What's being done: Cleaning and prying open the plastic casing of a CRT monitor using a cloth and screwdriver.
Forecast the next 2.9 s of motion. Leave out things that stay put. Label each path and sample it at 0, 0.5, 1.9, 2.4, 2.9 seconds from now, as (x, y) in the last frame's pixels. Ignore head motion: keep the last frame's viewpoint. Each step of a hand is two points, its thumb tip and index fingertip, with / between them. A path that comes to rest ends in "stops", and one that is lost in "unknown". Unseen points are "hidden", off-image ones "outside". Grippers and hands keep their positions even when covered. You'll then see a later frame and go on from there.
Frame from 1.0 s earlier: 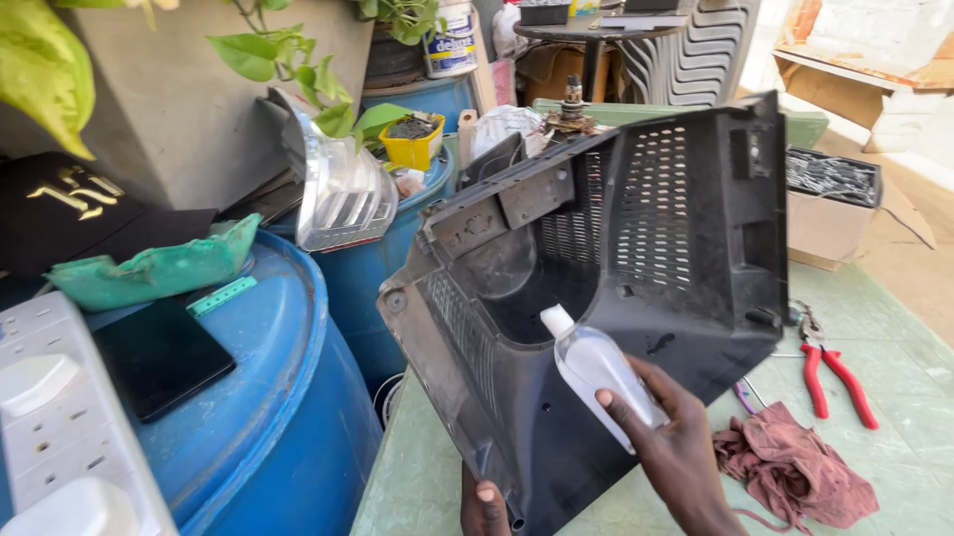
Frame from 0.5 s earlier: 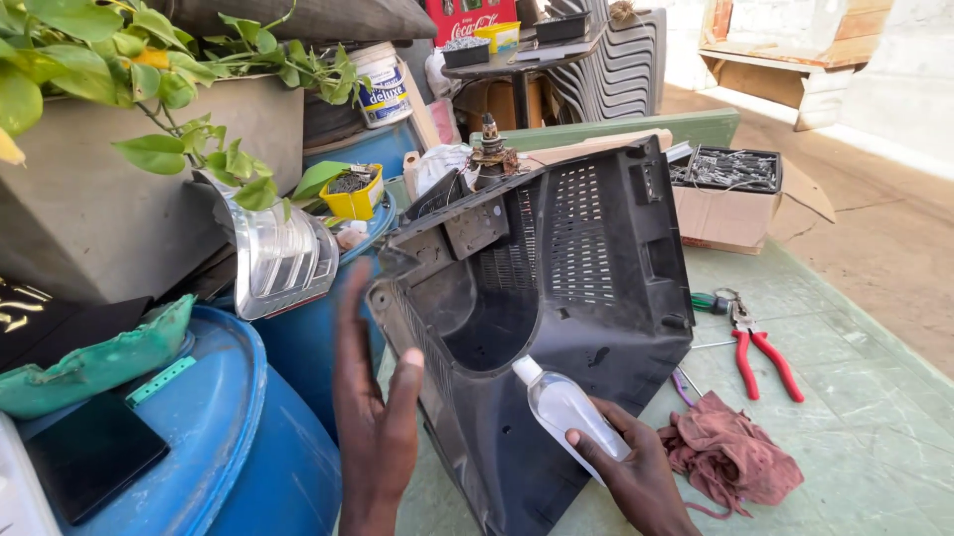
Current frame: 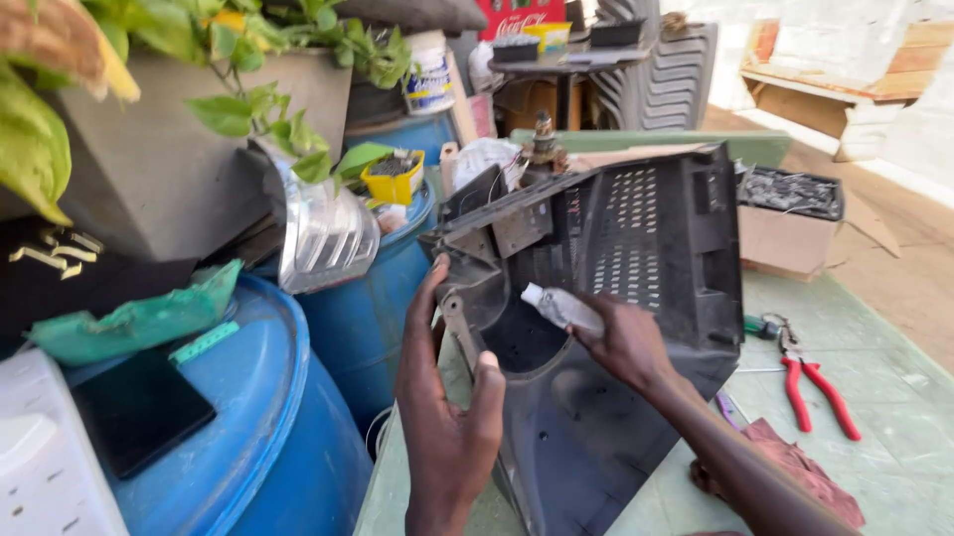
black plastic CRT monitor casing: (589, 342) (539, 327) hidden hidden (555, 299)
clear plastic bottle with white cap: (569, 311) (578, 300) (557, 284) (515, 290) (549, 316)
left hand: (480, 357)/(429, 265) (378, 378)/(349, 326) unknown
right hand: (569, 330)/(573, 297) (566, 307)/(578, 290) (553, 296)/(580, 275) (518, 304)/(533, 282) (552, 323)/(569, 299)

